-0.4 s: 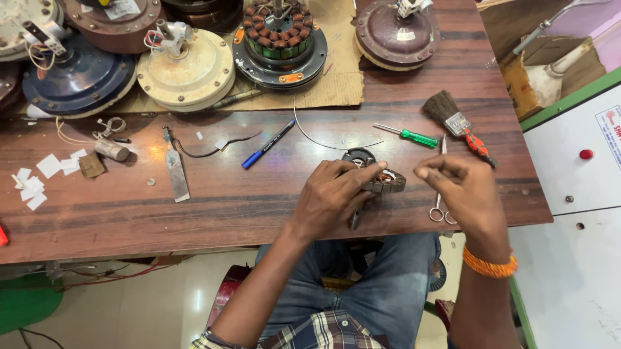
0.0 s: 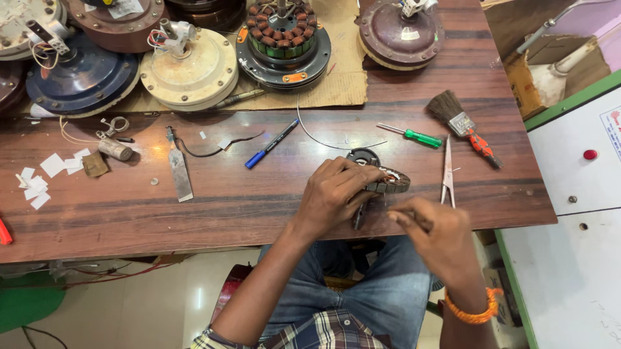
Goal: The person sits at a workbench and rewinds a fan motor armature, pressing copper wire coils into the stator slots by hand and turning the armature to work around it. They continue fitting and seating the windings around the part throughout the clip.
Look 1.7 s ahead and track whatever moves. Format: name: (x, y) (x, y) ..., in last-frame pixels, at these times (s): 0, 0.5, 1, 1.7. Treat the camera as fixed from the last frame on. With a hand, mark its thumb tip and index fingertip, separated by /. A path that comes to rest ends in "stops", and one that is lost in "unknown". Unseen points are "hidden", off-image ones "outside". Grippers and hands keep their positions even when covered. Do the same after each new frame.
fan motor stator with copper windings and shaft: (380, 181) (376, 185) (376, 186) (357, 181)
left hand: (372, 196)/(383, 172) (359, 225)/(380, 204) (356, 219)/(351, 205) (361, 201)/(354, 207)
right hand: (394, 214)/(398, 208) (370, 216)/(366, 211) (380, 227)/(381, 219) (371, 172)/(369, 170)

